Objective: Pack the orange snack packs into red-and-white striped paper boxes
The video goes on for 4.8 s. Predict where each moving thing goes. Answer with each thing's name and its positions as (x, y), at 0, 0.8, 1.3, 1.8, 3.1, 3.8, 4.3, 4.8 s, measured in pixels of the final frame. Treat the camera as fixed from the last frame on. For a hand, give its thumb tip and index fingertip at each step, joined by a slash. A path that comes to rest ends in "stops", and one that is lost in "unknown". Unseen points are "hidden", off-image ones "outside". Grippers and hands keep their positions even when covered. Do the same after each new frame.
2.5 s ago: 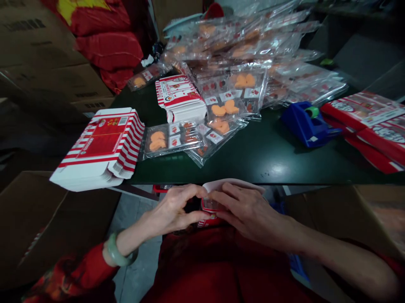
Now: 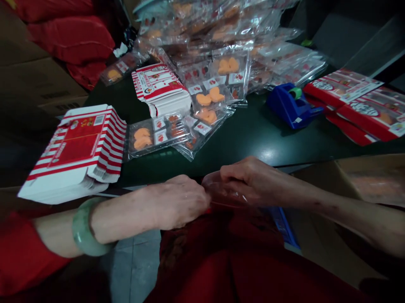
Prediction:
red-and-white striped paper box: (218, 195) (214, 203) (216, 197) (212, 197) (227, 198) (207, 210) (217, 205) (223, 202)
clear orange snack pack: (225, 195) (222, 197) (220, 189) hidden (258, 195) (233, 193) (263, 204) (267, 200)
right hand: (222, 186)/(228, 194) (216, 194)/(213, 200) (231, 186)/(228, 189) (225, 199)/(207, 195) (258, 199)/(254, 206) (238, 199)/(237, 207) (285, 195)/(285, 205) (279, 196)/(274, 186)

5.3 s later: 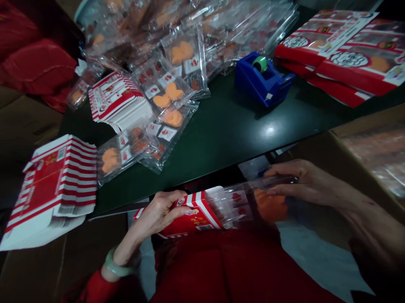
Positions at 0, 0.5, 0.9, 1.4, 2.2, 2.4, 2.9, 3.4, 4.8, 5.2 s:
red-and-white striped paper box: (187, 217) (177, 219) (175, 217) (198, 207) (187, 218) (184, 221) (191, 218) (189, 221) (159, 223) (175, 211)
clear orange snack pack: (253, 204) (286, 183) (274, 200) (305, 161) (247, 198) (245, 199) (243, 195) (231, 205) (156, 205) (182, 201)
left hand: (189, 208)/(189, 205) (165, 207)/(167, 203) (167, 201)/(170, 197) (175, 201)/(173, 184) (173, 193)/(179, 201) (172, 189)/(172, 211) (171, 194)/(181, 209) (173, 196)/(186, 202) (132, 203)/(142, 207) (158, 207)/(157, 209)
right hand: (263, 189)/(268, 190) (311, 158)/(311, 150) (294, 177)/(292, 165) (355, 136)/(356, 113) (270, 179)/(262, 165) (273, 181)/(251, 168) (245, 171)/(231, 169) (227, 182)/(215, 186) (163, 221)/(154, 212) (177, 238)/(176, 238)

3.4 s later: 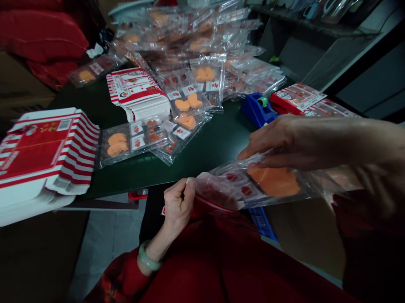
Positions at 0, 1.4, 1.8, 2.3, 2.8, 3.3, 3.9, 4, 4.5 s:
red-and-white striped paper box: (202, 206) (175, 204) (190, 195) (186, 205) (195, 205) (188, 196) (189, 201) stops
clear orange snack pack: (256, 183) (174, 188) (197, 188) (188, 192) (193, 190) (189, 179) (192, 186) (193, 187) (194, 189)
left hand: (192, 182)/(198, 191) (153, 181)/(157, 189) (177, 189)/(173, 192) (163, 181)/(159, 188) (175, 180)/(172, 186) (155, 169)/(154, 178) (169, 182)/(165, 182) (170, 180)/(163, 171) (172, 185)/(182, 186)
right hand: (257, 165)/(241, 170) (179, 203)/(169, 195) (188, 222)/(188, 221) (214, 205)/(202, 202) (207, 205)/(197, 199) (217, 187)/(222, 173) (221, 186)/(213, 182) (221, 185)/(219, 173) (217, 183)/(215, 185)

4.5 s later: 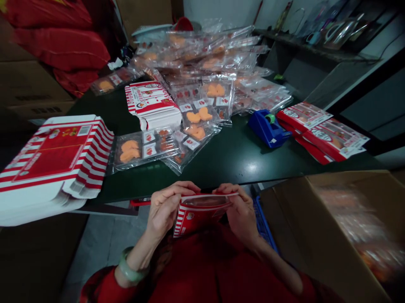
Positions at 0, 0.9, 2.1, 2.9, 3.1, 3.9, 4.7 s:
red-and-white striped paper box: (200, 215) (201, 209) (207, 211) (212, 213) (212, 210) (208, 214) (194, 209)
left hand: (184, 196)/(194, 198) (198, 188)/(205, 185) (204, 212)/(205, 203) (206, 216)/(209, 209) (204, 207)/(209, 202) (202, 207)/(206, 206) (191, 193)/(197, 190)
right hand: (227, 197)/(225, 198) (222, 184)/(212, 186) (214, 218)/(208, 201) (219, 219)/(212, 205) (226, 200)/(216, 199) (221, 205)/(214, 200) (198, 200)/(201, 171)

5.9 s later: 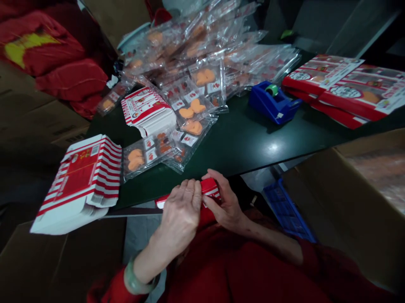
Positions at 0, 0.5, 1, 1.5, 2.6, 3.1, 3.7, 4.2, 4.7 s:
red-and-white striped paper box: (202, 202) (197, 207) (196, 208) (198, 209) (203, 202) (201, 201) (200, 201) (223, 202) (229, 208)
piece of clear tape: hidden hidden hidden hidden hidden (288, 104) (280, 127) (223, 195) (238, 200)
left hand: (202, 198)/(203, 184) (172, 196)/(175, 190) (175, 192)/(177, 195) (177, 205)/(182, 203) (193, 191)/(197, 188) (193, 193)/(198, 188) (192, 190)/(194, 187) (219, 203)/(222, 199) (229, 208)/(232, 204)
right hand: (207, 196)/(206, 173) (216, 186)/(212, 183) (212, 190)/(209, 184) (212, 191)/(209, 185) (296, 78)/(292, 87) (287, 86)/(286, 89) (277, 118)/(275, 122) (225, 194)/(236, 208) (243, 200)/(245, 210)

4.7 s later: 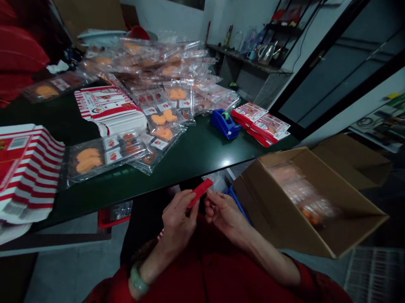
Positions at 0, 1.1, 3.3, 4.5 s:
red-and-white striped paper box: (196, 202) (209, 171) (245, 105) (245, 105)
left hand: (196, 201)/(199, 197) (191, 148)/(176, 146) (159, 131)/(155, 126) (113, 121)/(109, 118)

